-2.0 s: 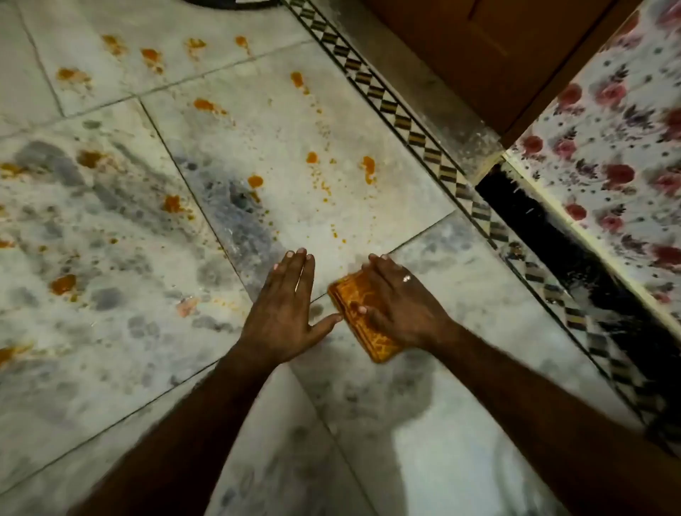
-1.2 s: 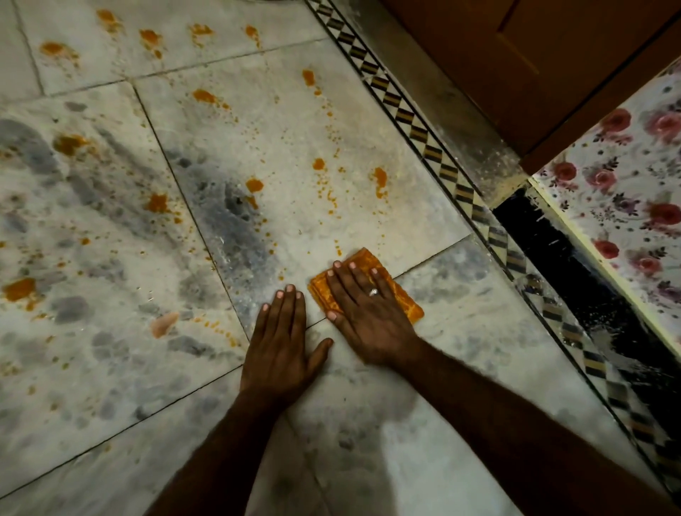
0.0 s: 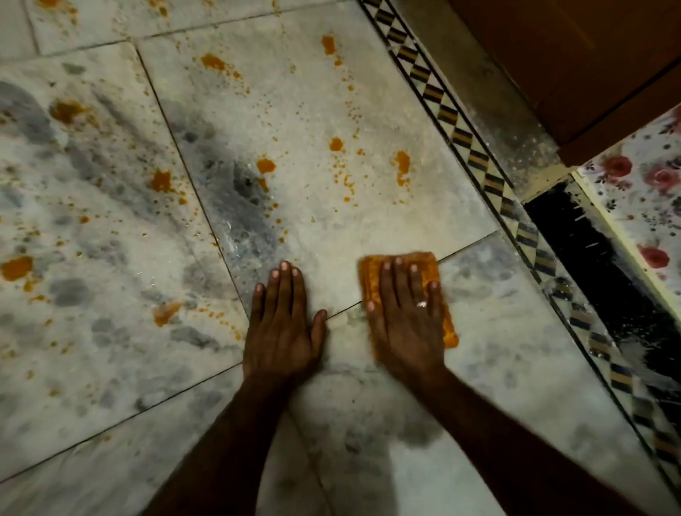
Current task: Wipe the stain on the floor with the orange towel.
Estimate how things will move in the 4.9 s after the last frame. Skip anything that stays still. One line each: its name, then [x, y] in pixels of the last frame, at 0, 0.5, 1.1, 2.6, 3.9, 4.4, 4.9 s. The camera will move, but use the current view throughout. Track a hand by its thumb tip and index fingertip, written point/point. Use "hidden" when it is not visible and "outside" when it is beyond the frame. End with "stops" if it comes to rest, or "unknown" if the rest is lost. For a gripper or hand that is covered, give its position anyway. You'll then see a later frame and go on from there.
orange folded towel: [408, 304] [402, 232] [388, 211] [363, 313] [272, 370] [308, 262] [224, 275]
left hand: [317, 309]/[289, 271] [314, 302]/[288, 264] [332, 286]/[318, 248] [288, 321]/[270, 286] [174, 376]/[132, 354] [146, 391]/[105, 367] [117, 410]/[73, 392]
right hand: [375, 303]/[391, 265] [378, 227]/[387, 196] [363, 206]/[372, 178] [332, 323]/[337, 280] [243, 394]/[233, 348] [283, 267]/[288, 227] [194, 291]/[193, 251]

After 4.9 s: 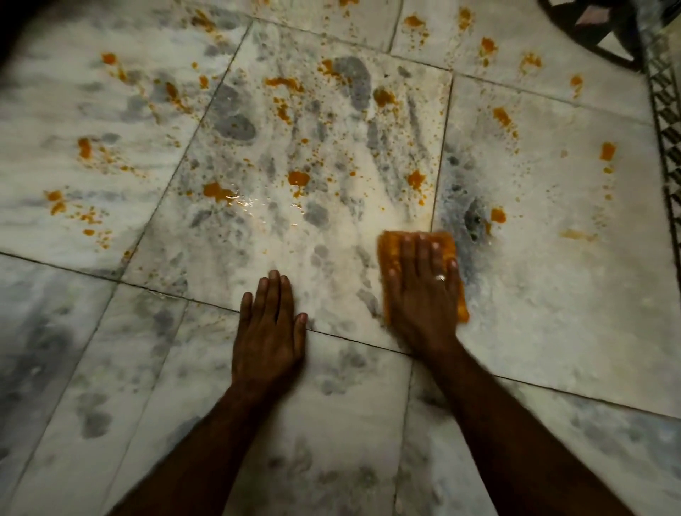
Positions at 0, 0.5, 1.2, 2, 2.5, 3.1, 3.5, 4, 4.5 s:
orange folded towel: [422, 278] [312, 261] [305, 250] [273, 277] [188, 254] [175, 253] [216, 249] [192, 207] [126, 185]
left hand: [298, 316]/[279, 281] [224, 304]/[203, 275] [200, 298]/[180, 266] [195, 292]/[169, 264] [119, 291]/[91, 271] [97, 266]/[64, 255] [72, 261]/[42, 251] [54, 233]/[30, 222] [28, 219]/[3, 209]
right hand: [396, 273]/[410, 243] [283, 268]/[284, 234] [278, 255]/[281, 219] [254, 297]/[254, 261] [168, 279]/[158, 251] [156, 280]/[135, 253] [195, 273]/[186, 238] [174, 226]/[167, 192] [106, 205]/[92, 176]

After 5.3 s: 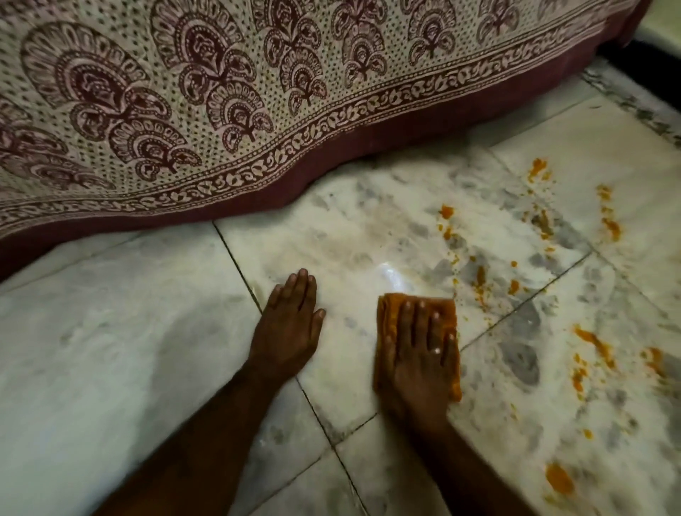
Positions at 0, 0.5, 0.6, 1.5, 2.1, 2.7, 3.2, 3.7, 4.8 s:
orange folded towel: [418, 347] [456, 326] [469, 369] [444, 294] [454, 268] [456, 247] [449, 222] [473, 313] [579, 405]
left hand: [318, 309]/[308, 279] [345, 285]/[339, 258] [349, 286]/[343, 258] [400, 259]/[395, 236] [407, 244]/[406, 222] [403, 239]/[401, 216] [402, 239]/[399, 216] [405, 240]/[402, 217] [439, 305]/[439, 276]
right hand: [394, 341]/[413, 310] [435, 315]/[454, 289] [450, 355]/[475, 332] [419, 286]/[435, 258] [431, 258]/[448, 236] [436, 233]/[454, 213] [429, 207]/[441, 187] [456, 293]/[483, 279] [563, 379]/[596, 372]

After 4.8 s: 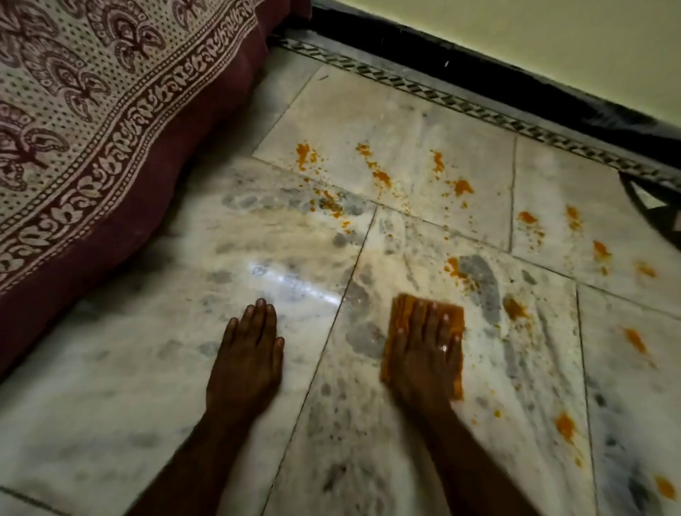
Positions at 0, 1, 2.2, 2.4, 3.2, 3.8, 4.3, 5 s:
orange folded towel: [425, 346] [400, 377] [519, 485] outside [485, 404] [500, 354] [483, 341] [520, 355]
left hand: [276, 341]/[265, 310] [292, 352]/[284, 318] [382, 387]/[377, 348] [387, 383]/[378, 346] [427, 353]/[416, 320] stops
right hand: [404, 333]/[423, 308] [378, 367]/[394, 333] [497, 468]/[520, 436] outside/[457, 502] [463, 387]/[474, 357] [479, 342]/[490, 318] [463, 328]/[475, 303] [499, 343]/[517, 319]

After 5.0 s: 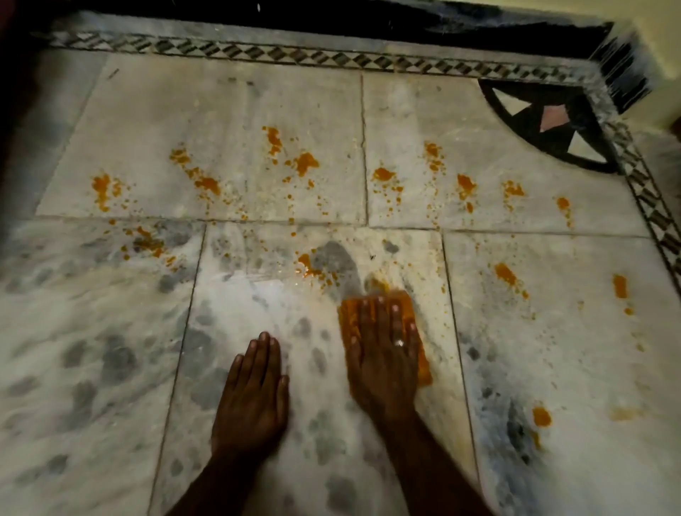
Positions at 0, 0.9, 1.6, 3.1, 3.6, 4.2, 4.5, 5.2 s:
orange folded towel: [384, 343] [328, 357] [387, 335] [401, 392] [410, 493] [470, 476] [536, 421] outside
left hand: [280, 380]/[270, 344] [278, 365]/[258, 334] [282, 349]/[255, 326] [344, 359]/[335, 325] [345, 357]/[335, 321] [413, 370]/[398, 332] [428, 358]/[413, 319] [447, 346]/[433, 310]
right hand: [362, 336]/[376, 303] [296, 363]/[298, 323] [362, 327]/[378, 294] [374, 379]/[386, 346] [373, 484]/[392, 439] [435, 455]/[457, 418] [513, 407]/[534, 380] outside/[594, 502]

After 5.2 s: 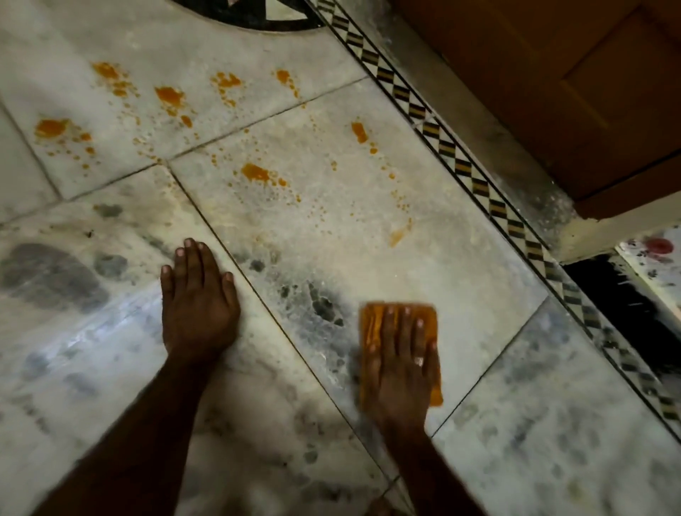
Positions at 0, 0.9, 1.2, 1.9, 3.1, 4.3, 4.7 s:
orange folded towel: [400, 354] [309, 356] [357, 345] [344, 298] [291, 248] [364, 179] [352, 202]
left hand: [223, 275]/[195, 248] [223, 276]/[196, 249] [224, 275]/[196, 249] [222, 274]/[195, 247] [224, 278]/[201, 248] [261, 235]/[230, 215] [313, 220]/[289, 201]
right hand: [380, 350]/[397, 315] [276, 363]/[286, 320] [333, 349]/[343, 311] [314, 301]/[323, 265] [263, 262]/[245, 229] [345, 177]/[343, 150] [329, 204]/[320, 176]

